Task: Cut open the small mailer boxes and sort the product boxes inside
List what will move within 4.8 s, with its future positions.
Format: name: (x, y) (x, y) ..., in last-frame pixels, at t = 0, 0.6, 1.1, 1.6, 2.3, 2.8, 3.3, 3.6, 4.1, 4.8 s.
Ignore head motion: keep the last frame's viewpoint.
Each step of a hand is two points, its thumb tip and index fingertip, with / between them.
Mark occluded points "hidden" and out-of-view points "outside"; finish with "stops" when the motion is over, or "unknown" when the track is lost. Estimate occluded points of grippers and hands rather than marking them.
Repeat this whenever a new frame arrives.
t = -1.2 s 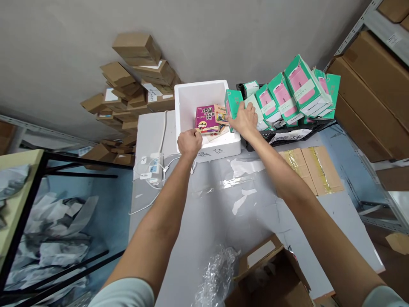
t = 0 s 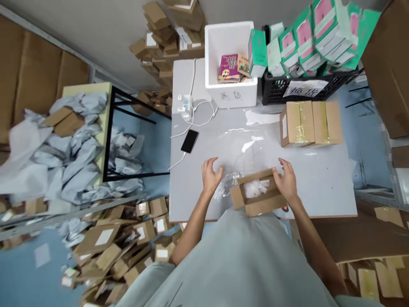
clear bubble wrap: (226, 185) (226, 182) (271, 187) (262, 188) (213, 213) (134, 278) outside outside outside hidden
open cardboard mailer box: (259, 192) (261, 193) (260, 187) (261, 182) (231, 191) (175, 224) (154, 249) (143, 254) (125, 269) (134, 249)
left hand: (220, 167)/(218, 159) (221, 191)/(221, 183) (260, 193)/(266, 188) (244, 205)/(233, 195) (197, 231)/(199, 225) outside/(125, 302) outside outside outside outside
right hand: (274, 168)/(277, 158) (284, 198)/(288, 186) (286, 195)/(283, 191) (282, 193)/(285, 186) (229, 223)/(240, 216) (129, 285)/(154, 260) outside/(102, 294) outside/(80, 301) outside (104, 298)/(108, 297)

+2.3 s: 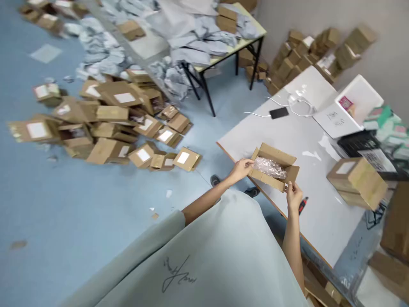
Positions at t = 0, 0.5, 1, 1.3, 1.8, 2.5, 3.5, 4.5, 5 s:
clear bubble wrap: (270, 167) (185, 149) (124, 143) (101, 128) (62, 118) hidden hidden hidden hidden
open cardboard mailer box: (272, 168) (210, 149) (166, 148) (151, 143) (120, 137) (138, 132) stops
left hand: (251, 166)/(255, 164) (162, 162)/(165, 156) (103, 163)/(102, 159) (77, 147)/(77, 145) (16, 137)/(5, 137) (120, 157)/(123, 154) (134, 178)/(135, 176) (166, 160)/(167, 157) (221, 162)/(223, 159)
right hand: (290, 181)/(286, 186) (202, 149)/(211, 154) (138, 128)/(153, 136) (119, 115)/(135, 123) (90, 118)/(97, 121) (142, 139)/(143, 141) (153, 154)/(155, 156) (179, 154)/(186, 154) (226, 164)/(227, 162)

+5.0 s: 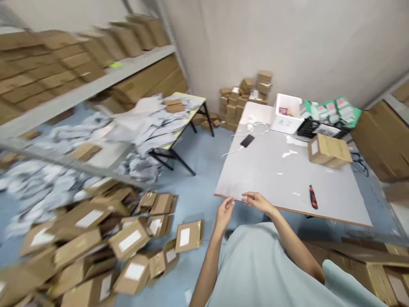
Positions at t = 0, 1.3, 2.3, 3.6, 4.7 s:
yellow-taped cardboard mailer box: (339, 153) (354, 146) (350, 168) (307, 164) (307, 160)
left hand: (235, 201)/(233, 198) (337, 165)/(330, 165) (314, 173)/(308, 173) (281, 177)/(276, 175) (275, 175)/(273, 173)
right hand: (241, 198)/(239, 197) (324, 155)/(333, 152) (342, 188)/(341, 187) (307, 182)/(302, 182) (308, 177)/(304, 175)

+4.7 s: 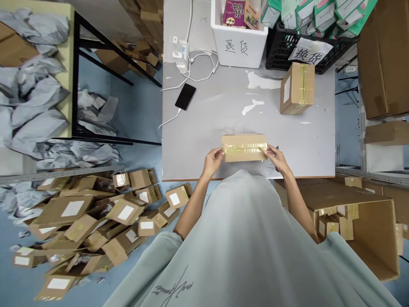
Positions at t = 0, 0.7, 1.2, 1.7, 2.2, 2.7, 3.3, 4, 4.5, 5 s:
yellow-taped cardboard mailer box: (244, 148) (243, 150) (244, 149) (244, 149) (240, 154) (246, 155) (263, 154) (237, 154) (209, 157) (226, 153)
left hand: (223, 153)/(223, 148) (226, 161)/(228, 153) unknown
right hand: (264, 152)/(264, 145) (260, 161)/(257, 154) (260, 155)/(260, 151) (258, 159)/(258, 155) (259, 160)/(259, 152) (257, 160)/(259, 151) (279, 154)/(277, 149) (252, 160)/(253, 154) (206, 189)/(200, 169) (234, 171)/(233, 157)

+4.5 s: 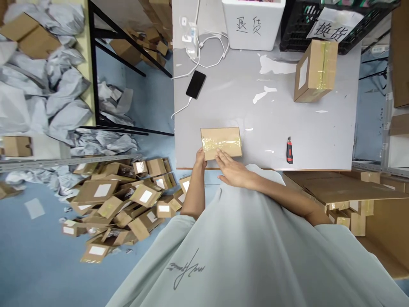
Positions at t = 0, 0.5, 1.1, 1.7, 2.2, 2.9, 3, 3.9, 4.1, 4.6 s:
yellow-taped cardboard mailer box: (221, 142) (238, 140) (274, 139) (292, 137) (292, 137) (273, 139) (268, 140) (255, 143) stops
yellow-taped cardboard mailer box: (316, 71) (316, 71) (316, 71) (316, 70) (335, 80) (340, 77) stops
red and black utility knife: (289, 150) (289, 150) (289, 150) (289, 150) (289, 150) (290, 145) (289, 145) (246, 144) (245, 144) (252, 143)
right hand: (218, 175)/(211, 156) (245, 160)/(244, 146) (274, 151)/(273, 148) (297, 84)/(318, 81) (315, 95)/(336, 88) (285, 150)/(289, 147) (285, 149)/(288, 146) (247, 145)/(254, 144) (246, 145)/(254, 144) (244, 144)/(251, 142)

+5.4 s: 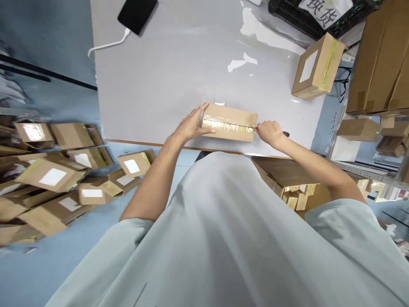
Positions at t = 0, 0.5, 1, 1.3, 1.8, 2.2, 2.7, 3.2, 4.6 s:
yellow-taped cardboard mailer box: (229, 123) (248, 126) (247, 123) (240, 124) (237, 124) (239, 125) (221, 118) (223, 121) (218, 121)
red and black utility knife: (268, 130) (273, 133) (279, 143) (271, 137) (271, 132) (274, 132) (249, 138) (255, 130) (187, 123)
left hand: (218, 131)/(207, 103) (222, 116)/(207, 103) (220, 116)/(207, 102) (221, 115)/(210, 103) (222, 115)/(211, 104) (223, 115)/(211, 103) (188, 108)/(181, 102) (205, 114)/(208, 110) (208, 112)/(209, 109)
right hand: (254, 128)/(257, 132) (256, 132)/(257, 134) (267, 139)/(267, 141) (256, 134)/(259, 136) (263, 131)/(260, 134) (260, 133)/(263, 134) (245, 123)/(239, 135) (255, 126)/(254, 127) (204, 135)/(208, 133)

